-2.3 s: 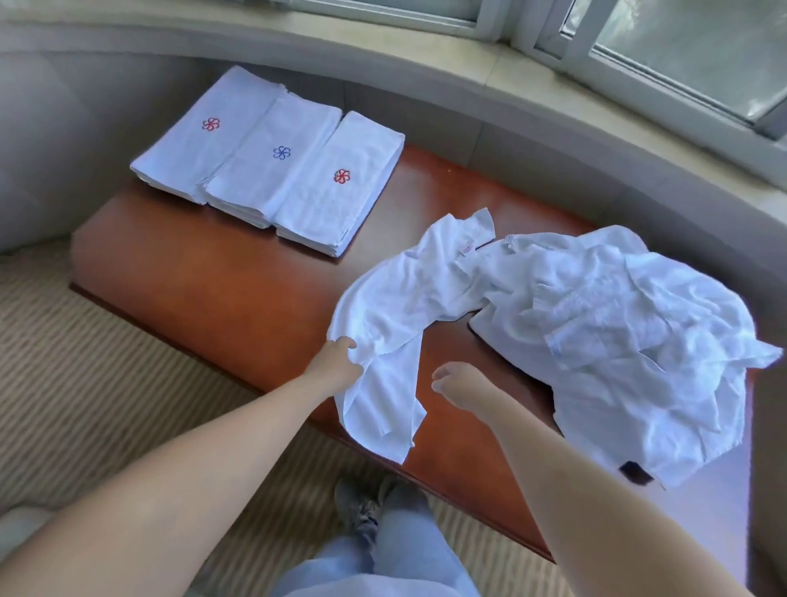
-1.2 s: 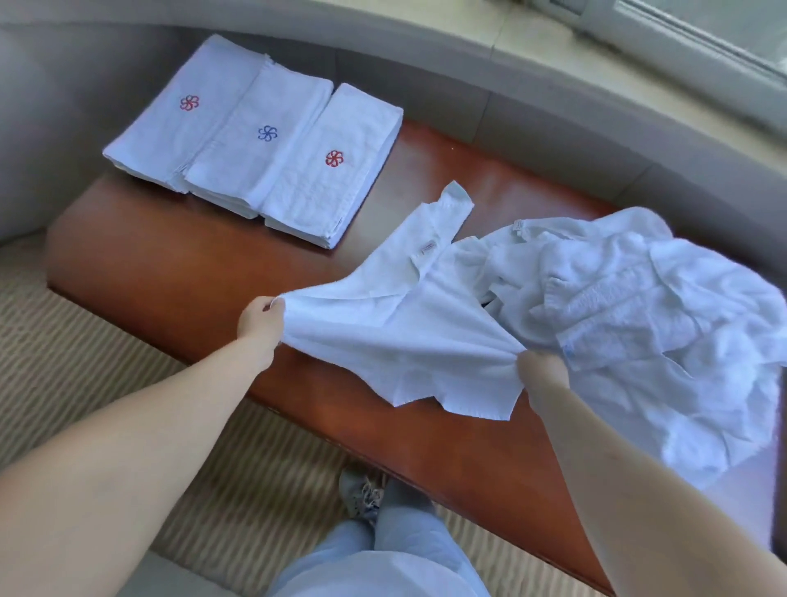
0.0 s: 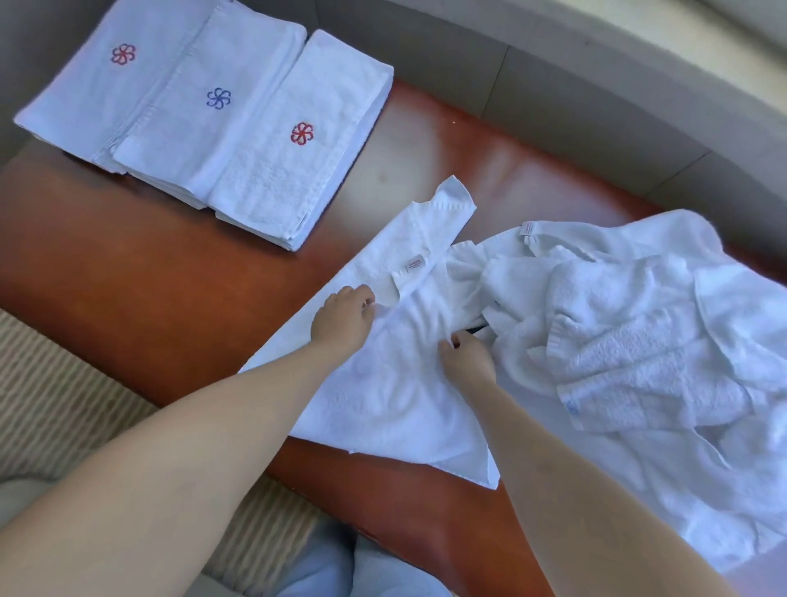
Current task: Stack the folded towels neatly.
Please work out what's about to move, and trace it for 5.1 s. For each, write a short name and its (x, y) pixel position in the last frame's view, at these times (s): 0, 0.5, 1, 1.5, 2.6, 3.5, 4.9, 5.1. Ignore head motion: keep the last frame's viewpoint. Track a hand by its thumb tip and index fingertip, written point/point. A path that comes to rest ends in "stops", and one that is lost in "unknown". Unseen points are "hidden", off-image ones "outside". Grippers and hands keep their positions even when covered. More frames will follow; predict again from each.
white towel with red flower: (393, 357) (378, 375) (369, 371) (368, 368) (362, 418) (381, 454) (286, 393) (288, 401)
left hand: (369, 302)/(367, 306) (214, 281)/(214, 271) (267, 386)/(248, 366) (267, 368)/(253, 360) (249, 416)/(258, 410) (267, 384)/(251, 365) outside outside
right hand: (450, 346)/(455, 359) (504, 399)/(502, 408) (479, 440)/(483, 440) (467, 389)/(475, 385) (469, 400)/(471, 403) (490, 416)/(498, 430) (617, 337)/(626, 292) (622, 322)/(623, 297)

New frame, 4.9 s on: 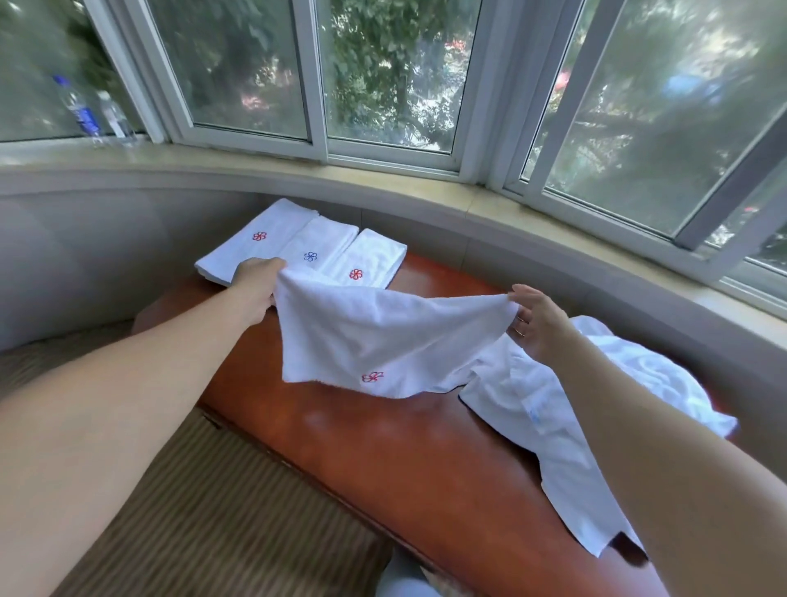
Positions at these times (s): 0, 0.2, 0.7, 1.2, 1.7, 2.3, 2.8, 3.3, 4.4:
white towel with red flower: (387, 335) (387, 341) (404, 321) (402, 341) (405, 427) (374, 401) (367, 392) (378, 400) (377, 401)
left hand: (285, 265)/(285, 270) (279, 269)/(276, 259) (291, 277)/(291, 258) (282, 273)/(282, 272) (262, 393)/(261, 401) (314, 374)/(298, 349) (294, 440)/(282, 422) (281, 456)/(273, 454) (285, 461)/(281, 458)
right hand: (507, 301)/(508, 290) (508, 298)/(507, 290) (525, 302)/(520, 287) (541, 295)/(535, 294) (533, 407)/(533, 404) (464, 389)/(459, 379) (436, 471)/(443, 471) (467, 473)/(472, 473) (462, 470)/(465, 471)

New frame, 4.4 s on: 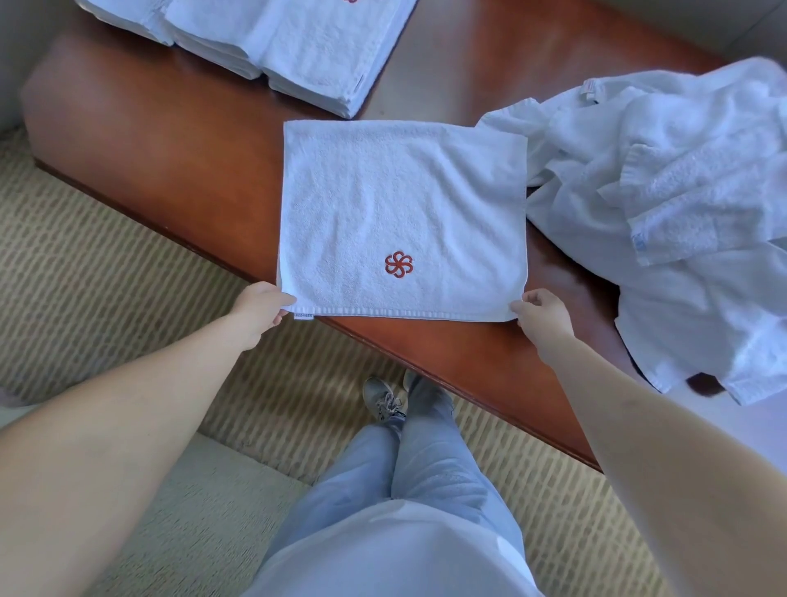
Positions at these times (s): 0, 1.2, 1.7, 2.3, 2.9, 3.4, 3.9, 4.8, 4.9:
white towel with red flower: (403, 222) (404, 273) (409, 223) (407, 241) (406, 259) stops
left hand: (290, 301)/(285, 298) (121, 157)/(143, 165) (251, 150)/(250, 146) (262, 201)/(265, 200) (275, 298)/(277, 297) (308, 281)/(292, 262) (388, 258)/(391, 227) (412, 260)/(412, 233) (447, 256)/(451, 227)
right hand: (517, 307)/(521, 309) (730, 121)/(741, 139) (567, 135)/(559, 134) (574, 205)/(567, 200) (534, 307)/(530, 308) (506, 283)/(511, 252) (417, 260)/(419, 228) (514, 272)/(515, 250) (528, 273)/(528, 255)

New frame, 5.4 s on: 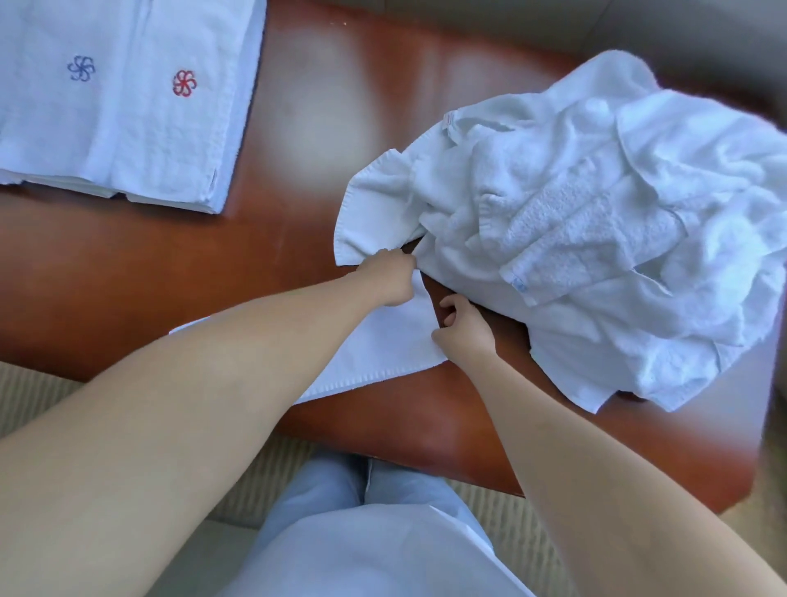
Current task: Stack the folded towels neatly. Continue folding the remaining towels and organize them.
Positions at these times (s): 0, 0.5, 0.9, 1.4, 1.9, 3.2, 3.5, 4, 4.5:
white towel with red flower: (350, 345) (297, 338) (231, 327) (9, 333) outside (98, 49) (147, 68) (197, 96) (183, 79)
left hand: (393, 280)/(403, 276) (346, 255)/(356, 256) (179, 221)/(183, 218) outside outside outside outside (136, 4)/outside (115, 131)/(125, 113)
right hand: (444, 335)/(442, 306) (410, 312)/(417, 313) (315, 244)/(315, 240) outside outside outside outside (206, 30)/(234, 3) (188, 144)/(221, 137)

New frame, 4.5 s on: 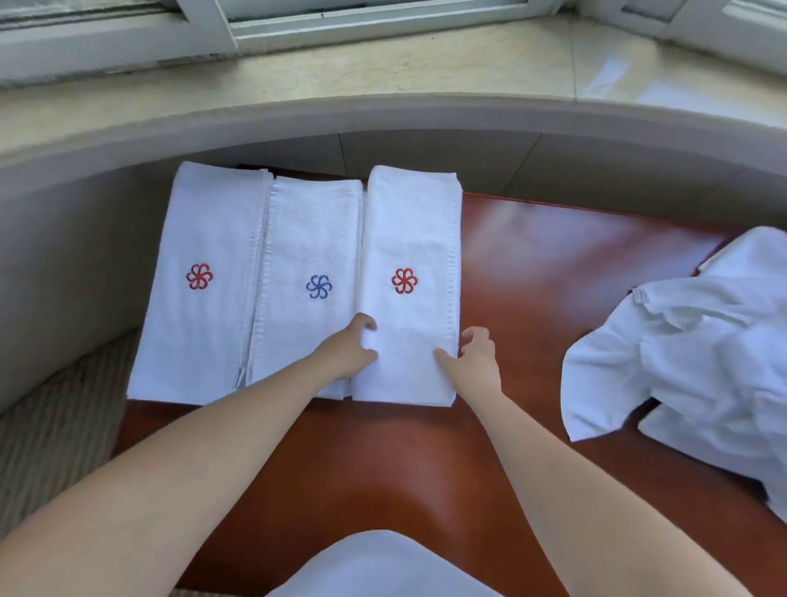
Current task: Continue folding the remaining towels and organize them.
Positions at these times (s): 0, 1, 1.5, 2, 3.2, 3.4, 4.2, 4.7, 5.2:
left hand: (372, 351)/(372, 328) (382, 405)/(386, 380) (401, 474)/(409, 429) outside/(423, 564) outside outside outside outside unknown
right hand: (439, 353)/(462, 340) (449, 412)/(445, 392) (459, 473)/(462, 428) outside/(472, 544) outside outside outside outside outside

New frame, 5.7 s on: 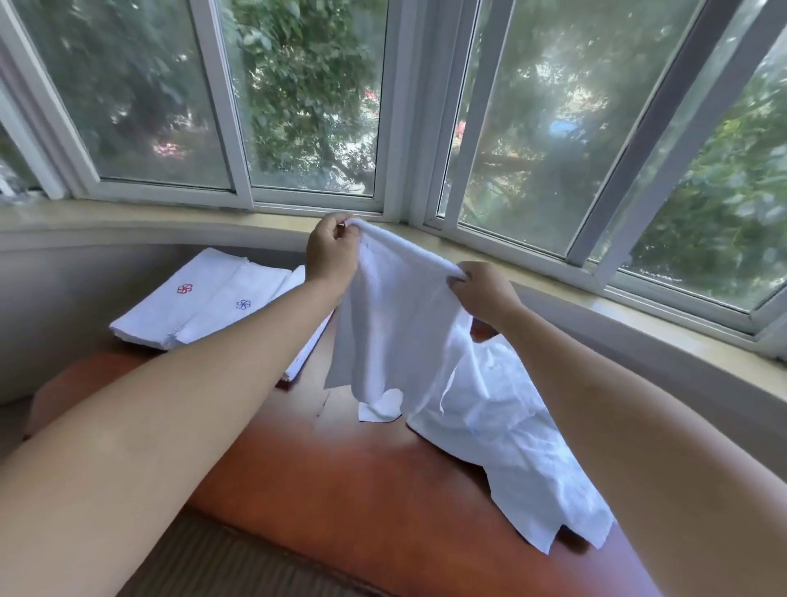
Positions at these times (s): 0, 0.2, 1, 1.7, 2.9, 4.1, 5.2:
white towel with dark blue flower: (396, 318) (371, 312) (333, 432) (333, 439) (343, 449) (316, 398) (333, 430)
left hand: (351, 226)/(358, 225) (306, 211)/(313, 208) (272, 512)/(289, 514) (285, 527)/(291, 525) (256, 532)/(261, 528) (193, 346)/(185, 361) (251, 470)/(248, 461)
right hand: (461, 282)/(463, 293) (434, 243)/(427, 239) (402, 507)/(393, 515) (383, 456)/(389, 459) (426, 479)/(446, 476) (456, 355)/(459, 364) (399, 465)/(401, 461)

